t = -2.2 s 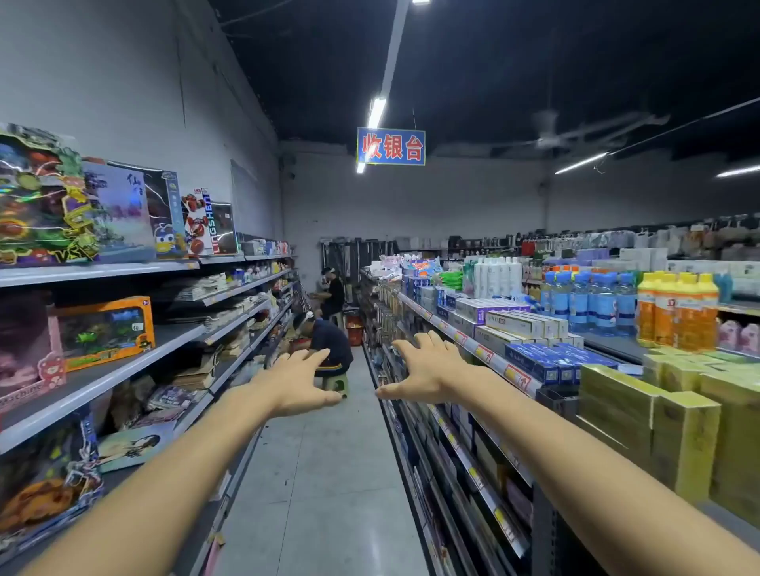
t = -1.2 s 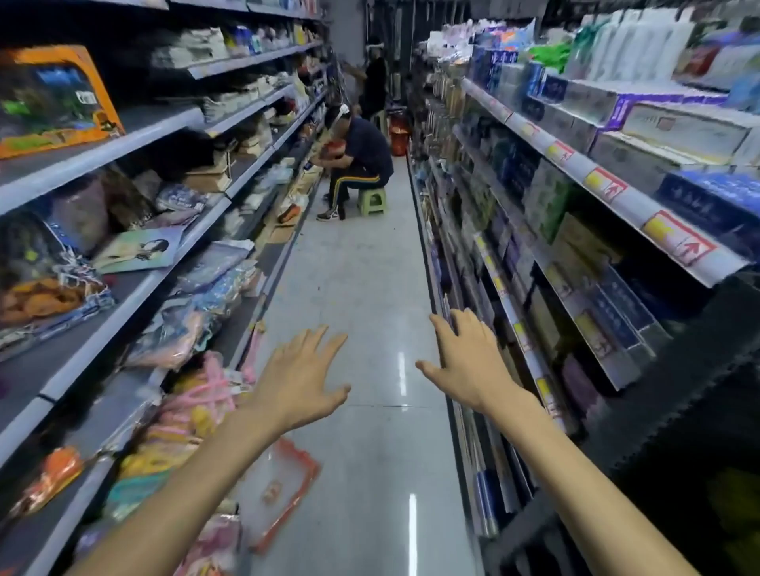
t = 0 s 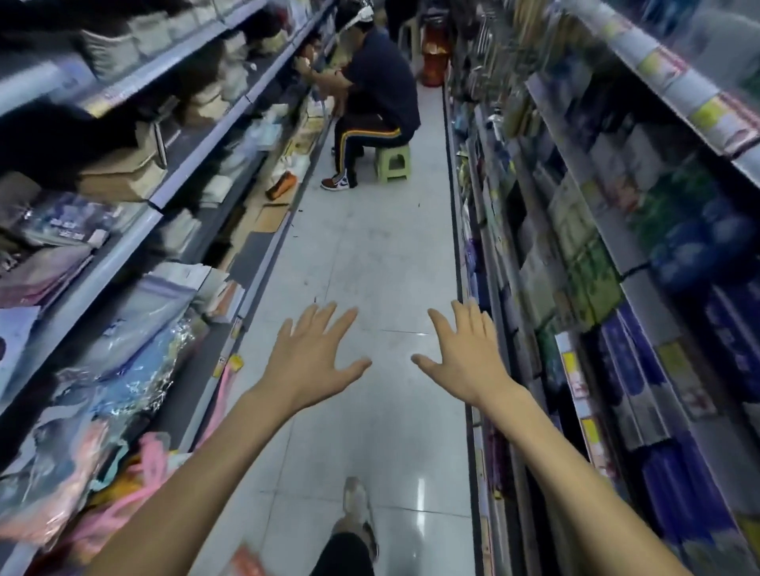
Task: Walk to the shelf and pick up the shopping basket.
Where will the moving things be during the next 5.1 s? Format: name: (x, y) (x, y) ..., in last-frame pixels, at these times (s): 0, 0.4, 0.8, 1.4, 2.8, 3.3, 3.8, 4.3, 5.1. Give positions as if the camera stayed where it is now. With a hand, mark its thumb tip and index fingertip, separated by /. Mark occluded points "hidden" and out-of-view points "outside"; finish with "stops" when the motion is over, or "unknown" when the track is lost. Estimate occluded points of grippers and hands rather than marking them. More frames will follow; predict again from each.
left hand: (367, 355)/(353, 303) (356, 217)/(345, 191) (369, 139)/(364, 120) (398, 80)/(394, 64) (436, 20)/(433, 11) (423, 10)/(417, 5) outside outside outside
right hand: (414, 350)/(434, 304) (388, 213)/(405, 181) (397, 147)/(412, 125) (411, 85)/(422, 71) (444, 21)/(452, 17) (431, 7)/(436, 5) (426, 5)/(430, 4) outside outside

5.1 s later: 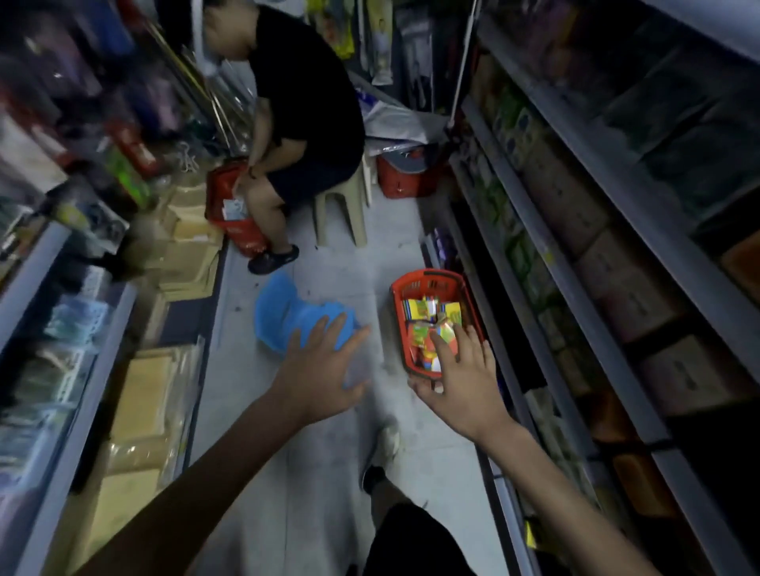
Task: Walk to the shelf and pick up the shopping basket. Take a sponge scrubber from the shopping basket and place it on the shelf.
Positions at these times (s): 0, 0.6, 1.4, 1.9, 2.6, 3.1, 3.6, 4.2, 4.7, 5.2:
red-faced multicolor sponge pack: hidden hidden (459, 224) (459, 224) (416, 288) (416, 276) (423, 268) (428, 275) (423, 271) (423, 268)
red-faced multicolor sponge pack: hidden hidden (448, 342) (448, 342) (448, 342) (448, 342) (448, 342) (449, 341) (442, 327) (446, 327)
left hand: (369, 381)/(366, 327) (416, 224)/(423, 201) (437, 187)/(454, 193) (413, 268)/(428, 275) (419, 313)/(441, 316) (416, 268)/(435, 277) (430, 281)/(445, 282) (437, 286)/(446, 289) (433, 283)/(438, 290) (435, 275)/(438, 282)
right hand: (413, 378)/(435, 335) (451, 227)/(474, 221) (455, 218)/(473, 233) (416, 298)/(439, 302) (418, 333)/(441, 322) (425, 293)/(442, 297) (432, 284)/(434, 295) (444, 332)/(458, 336) (431, 309)/(460, 318) (443, 307)/(460, 319)

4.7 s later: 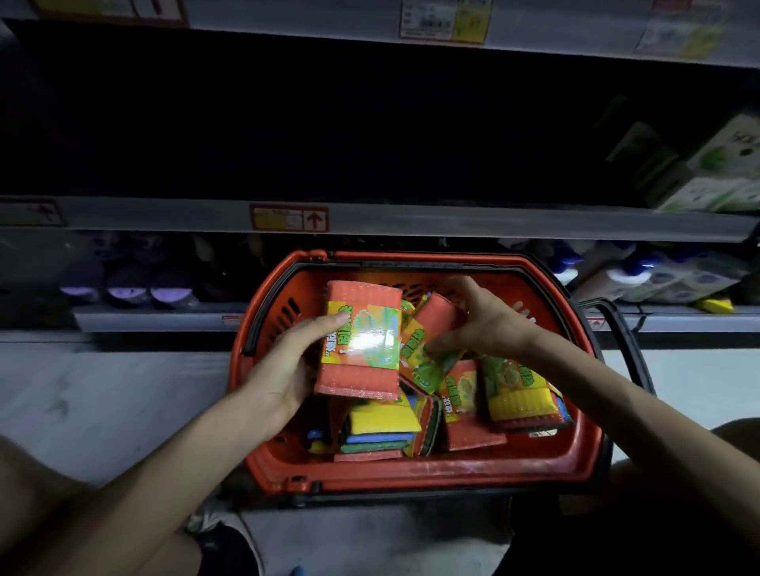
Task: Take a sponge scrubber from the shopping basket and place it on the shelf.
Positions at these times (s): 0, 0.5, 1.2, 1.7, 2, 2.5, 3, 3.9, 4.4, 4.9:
red-faced multicolor sponge pack: (361, 340) (341, 336) (158, 314) outside outside outside outside outside outside outside
red-faced multicolor sponge pack: (427, 341) (453, 330) (304, 210) (88, 202) (23, 170) outside outside outside outside outside
left hand: (349, 320)/(353, 316) (329, 304)/(348, 305) (117, 274)/(190, 268) outside outside outside outside outside unknown
right hand: (419, 356)/(438, 286) (447, 313)/(474, 278) (323, 223)/(346, 239) (83, 224)/(113, 237) (34, 228)/(44, 232) (16, 186)/(18, 181) (25, 154)/(8, 147) (33, 179)/(60, 197) (36, 181)/(37, 194) (57, 185)/(41, 178)

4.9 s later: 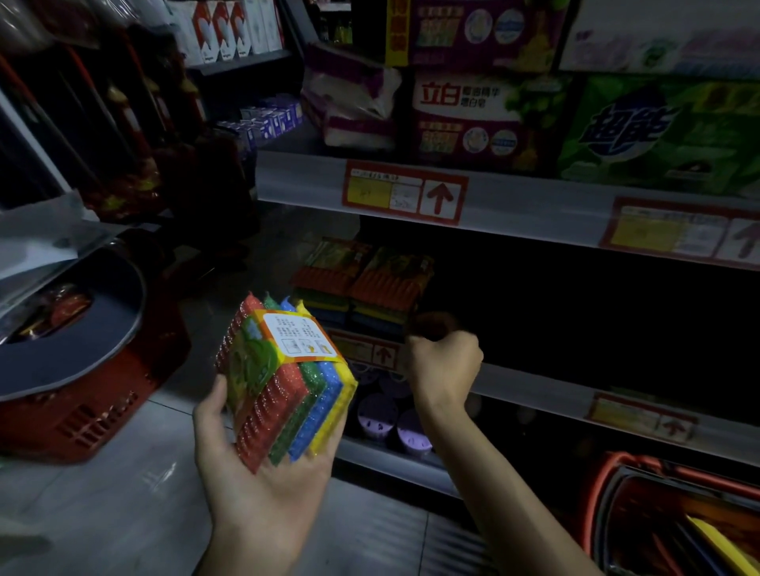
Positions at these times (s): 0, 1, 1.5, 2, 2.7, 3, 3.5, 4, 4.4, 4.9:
red-faced multicolor sponge pack: (285, 380) (314, 381) (392, 371) (477, 352) (463, 315) (466, 312) (457, 309) (453, 308) stops
left hand: (216, 373)/(270, 348) (270, 364)/(314, 347) (376, 355)/(410, 354) (471, 360)/(449, 338) (454, 372)/(435, 330) (460, 362)/(433, 320) (456, 352)/(415, 320) (457, 346)/(415, 318) (446, 367)/(426, 329) (477, 393)/(479, 353)
right hand: (418, 338)/(412, 332) (421, 348)/(427, 324) (488, 352)/(451, 370) (526, 394)/(531, 387) (500, 359)/(524, 333) (501, 359)/(515, 319) (484, 356)/(490, 322) (484, 358)/(496, 329) (485, 360)/(488, 326) (526, 378)/(533, 334)

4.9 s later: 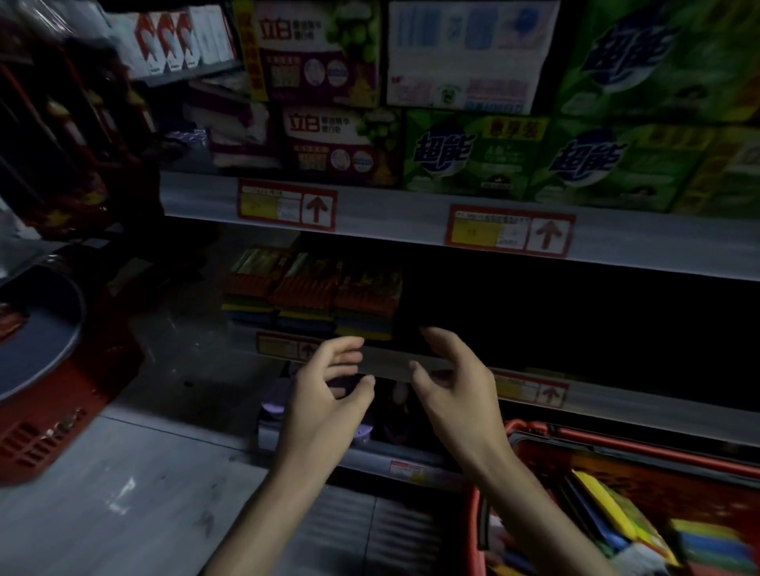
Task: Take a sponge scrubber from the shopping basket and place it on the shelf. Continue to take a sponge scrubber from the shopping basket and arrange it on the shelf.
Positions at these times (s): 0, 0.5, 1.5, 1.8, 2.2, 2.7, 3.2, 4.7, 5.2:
red and yellow-faced sponge pack: hidden outside outside outside outside (702, 574) outside outside outside
left hand: (370, 375)/(366, 340) (525, 455)/(534, 409) outside outside outside (656, 512)/(666, 529) (685, 526)/(652, 496) outside/(692, 486) outside/(695, 512)
right hand: (412, 359)/(421, 322) (610, 483)/(586, 408) outside outside outside outside outside outside outside

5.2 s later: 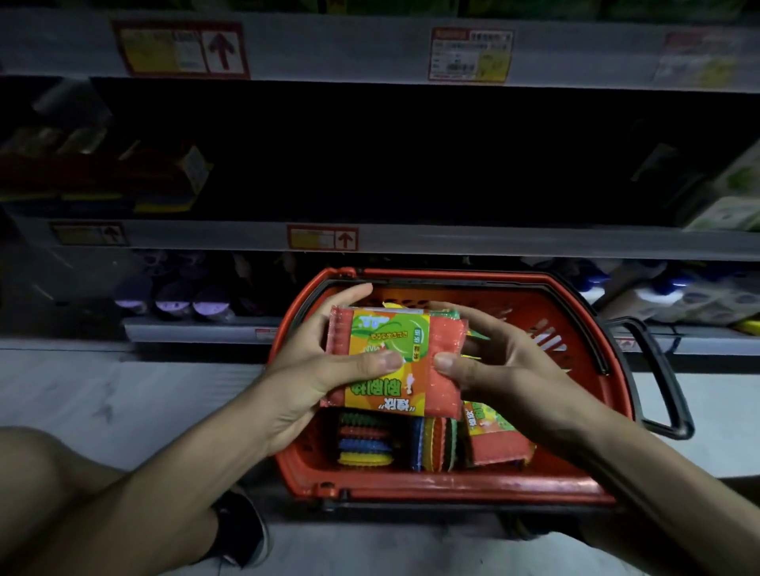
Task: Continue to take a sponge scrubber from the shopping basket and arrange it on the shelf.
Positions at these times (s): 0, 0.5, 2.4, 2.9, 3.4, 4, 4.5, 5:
red and yellow-faced sponge pack: (394, 361) (401, 305) (216, 223) (202, 186) (213, 170) (199, 158) (200, 164) (176, 160)
green and yellow-faced sponge pack: (446, 387) (446, 387) (256, 358) (205, 301) (170, 262) (197, 241) (179, 243) (158, 247)
left hand: (403, 371)/(377, 291) (387, 322)/(374, 296) (213, 244)/(203, 244) (193, 197)/(188, 202) (205, 199)/(185, 193) (186, 177)/(197, 203) (178, 195)/(171, 193) (157, 217)/(181, 220)
right hand: (432, 369)/(426, 313) (441, 320)/(436, 301) (300, 331)/(295, 237) unknown

